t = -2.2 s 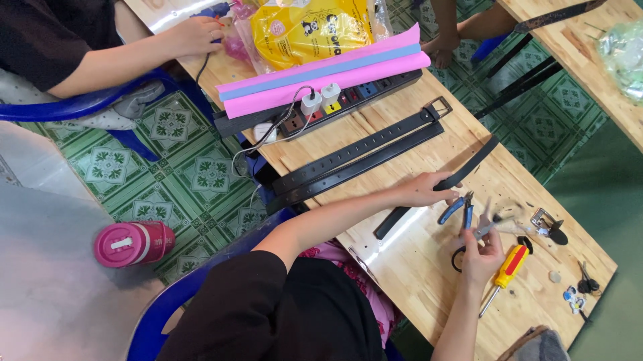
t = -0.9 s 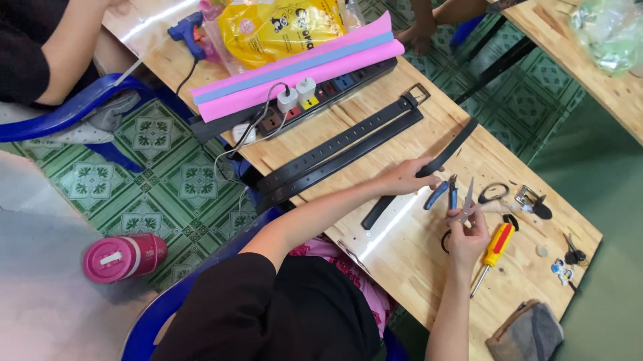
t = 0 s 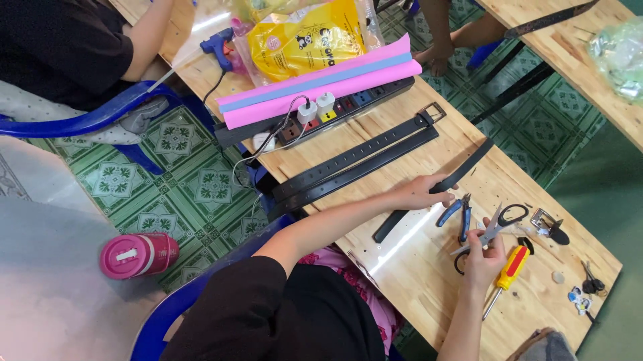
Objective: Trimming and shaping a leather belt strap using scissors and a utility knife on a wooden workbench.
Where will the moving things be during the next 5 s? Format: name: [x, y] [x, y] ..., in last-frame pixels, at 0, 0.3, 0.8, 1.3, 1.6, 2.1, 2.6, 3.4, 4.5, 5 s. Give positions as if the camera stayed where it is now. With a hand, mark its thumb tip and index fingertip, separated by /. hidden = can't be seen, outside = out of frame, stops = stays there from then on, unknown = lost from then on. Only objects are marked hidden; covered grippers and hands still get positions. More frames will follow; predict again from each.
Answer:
right hand: [468, 233]/[487, 220] [470, 246]/[486, 219] [474, 239]/[486, 219] [466, 238]/[487, 218] [472, 242]/[486, 220] [468, 234]/[491, 219] [476, 247]/[493, 219] [472, 242]/[486, 217] [472, 237]/[487, 219] [469, 235]/[489, 218]

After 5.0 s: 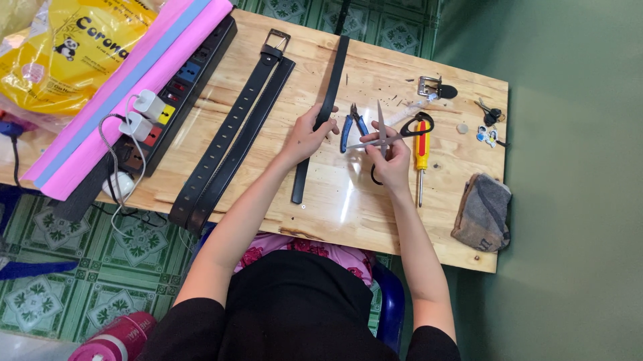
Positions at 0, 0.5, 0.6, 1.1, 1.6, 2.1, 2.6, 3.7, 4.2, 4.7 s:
black-handled scissors: [384, 141] [382, 136] [381, 135] [376, 141] [385, 132] [385, 134] [384, 138] [375, 136] [366, 140] [372, 140]
left hand: [335, 121]/[339, 109] [334, 122]/[338, 114] [334, 120]/[337, 115] [336, 115]/[339, 109] [340, 117]/[341, 108] [337, 114]/[339, 106] [333, 112]/[339, 108] [326, 115]/[341, 113] [311, 101]/[339, 111] [313, 102]/[340, 111]
right hand: [368, 147]/[374, 121] [375, 152]/[371, 123] [376, 156]/[372, 125] [367, 152]/[368, 130] [376, 152]/[373, 123] [377, 154]/[372, 125] [377, 154]/[374, 127] [368, 155]/[363, 130] [362, 159]/[352, 129] [364, 151]/[359, 131]

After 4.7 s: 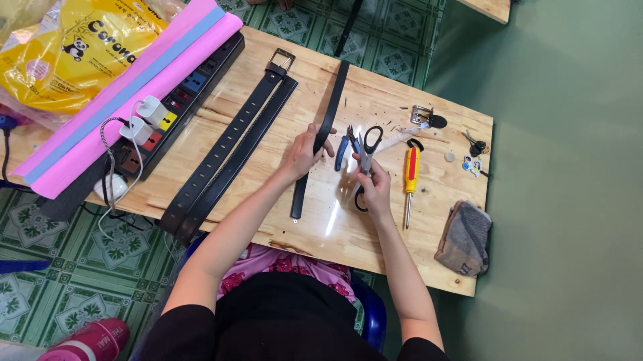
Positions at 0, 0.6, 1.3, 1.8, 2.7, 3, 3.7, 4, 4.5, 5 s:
narrow black leather strap: [320, 139] [320, 133] [316, 132] [323, 134] [330, 136] [333, 137] [333, 136] [330, 136] stops
black-handled scissors: [365, 163] [356, 155] [364, 154] [356, 156] [359, 159] [359, 156] [356, 157] [357, 156] [358, 155] [355, 150]
left hand: [312, 124]/[337, 135] [320, 134]/[331, 125] [313, 119]/[324, 116] [323, 126]/[329, 120] [331, 139]/[341, 128] [330, 140]/[340, 130] [330, 139]/[338, 130] stops

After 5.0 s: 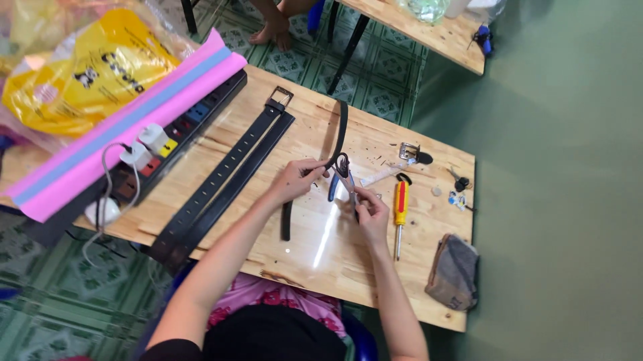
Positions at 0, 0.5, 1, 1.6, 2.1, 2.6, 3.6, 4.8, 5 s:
black-handled scissors: [349, 183] [347, 185] [350, 188] [354, 186] [353, 193] stops
right hand: [358, 206]/[355, 188] [354, 208]/[351, 187] [356, 208]/[353, 187] [358, 197]/[363, 186] [360, 199]/[359, 197] [361, 199]/[359, 196] [357, 196]/[355, 194] [353, 201]/[357, 196] [361, 206]/[360, 202]

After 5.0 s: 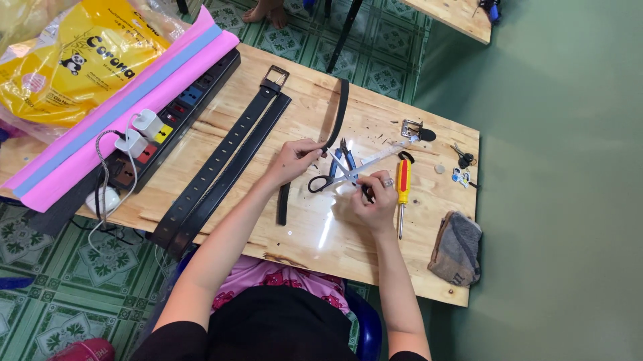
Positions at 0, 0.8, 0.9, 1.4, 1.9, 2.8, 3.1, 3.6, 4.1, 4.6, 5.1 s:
left hand: [321, 153]/[328, 143] [317, 146]/[323, 137] [315, 145]/[321, 136] [317, 148]/[323, 137] [317, 150]/[325, 143] [318, 152]/[324, 143] [316, 152]/[323, 142] [317, 152]/[325, 146] [317, 150]/[324, 142] [320, 154]/[324, 139] [326, 173]/[326, 140]
right hand: [359, 186]/[359, 182] [362, 177]/[368, 177] [358, 179]/[366, 178] [367, 175]/[372, 176] [365, 177]/[378, 168] [368, 172]/[375, 180] [366, 173]/[373, 180] [367, 172]/[376, 169] [364, 176]/[370, 175] stops

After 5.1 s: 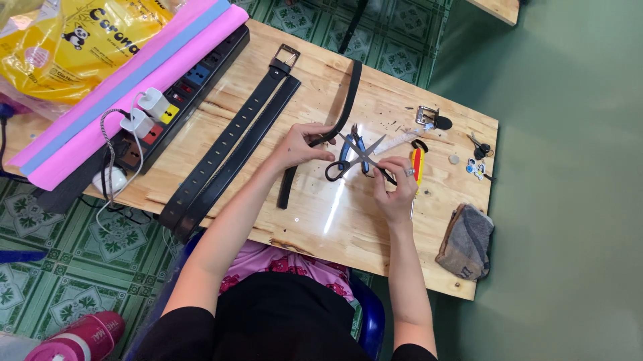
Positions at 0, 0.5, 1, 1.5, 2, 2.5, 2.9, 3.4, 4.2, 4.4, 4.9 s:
narrow black leather strap: [329, 135] [324, 134] [324, 134] [321, 133] [326, 135] [326, 134] [326, 133] [326, 132] [312, 133] [299, 132] [316, 131]
black-handled scissors: [364, 156] [353, 155] [354, 154] [351, 152] [356, 152] [368, 160] [350, 153] [350, 157] [336, 138] [335, 137] [343, 135]
left hand: [337, 160]/[339, 126] [337, 175]/[340, 122] [330, 157]/[340, 120] [338, 152]/[336, 118] [324, 138]/[333, 129] [323, 137]/[334, 125] [324, 135]/[333, 124] [324, 136]/[334, 127] [315, 132]/[308, 101] [305, 132]/[296, 85] [323, 130]/[330, 122]
right hand: [376, 166]/[379, 166] [362, 170]/[361, 170] [365, 167]/[363, 166] [361, 166]/[361, 165] [374, 167]/[380, 164] [371, 169]/[374, 171] [365, 170]/[361, 168] [361, 172]/[356, 166] [356, 148]/[344, 146] [358, 144]/[348, 143] [363, 141]/[352, 141]

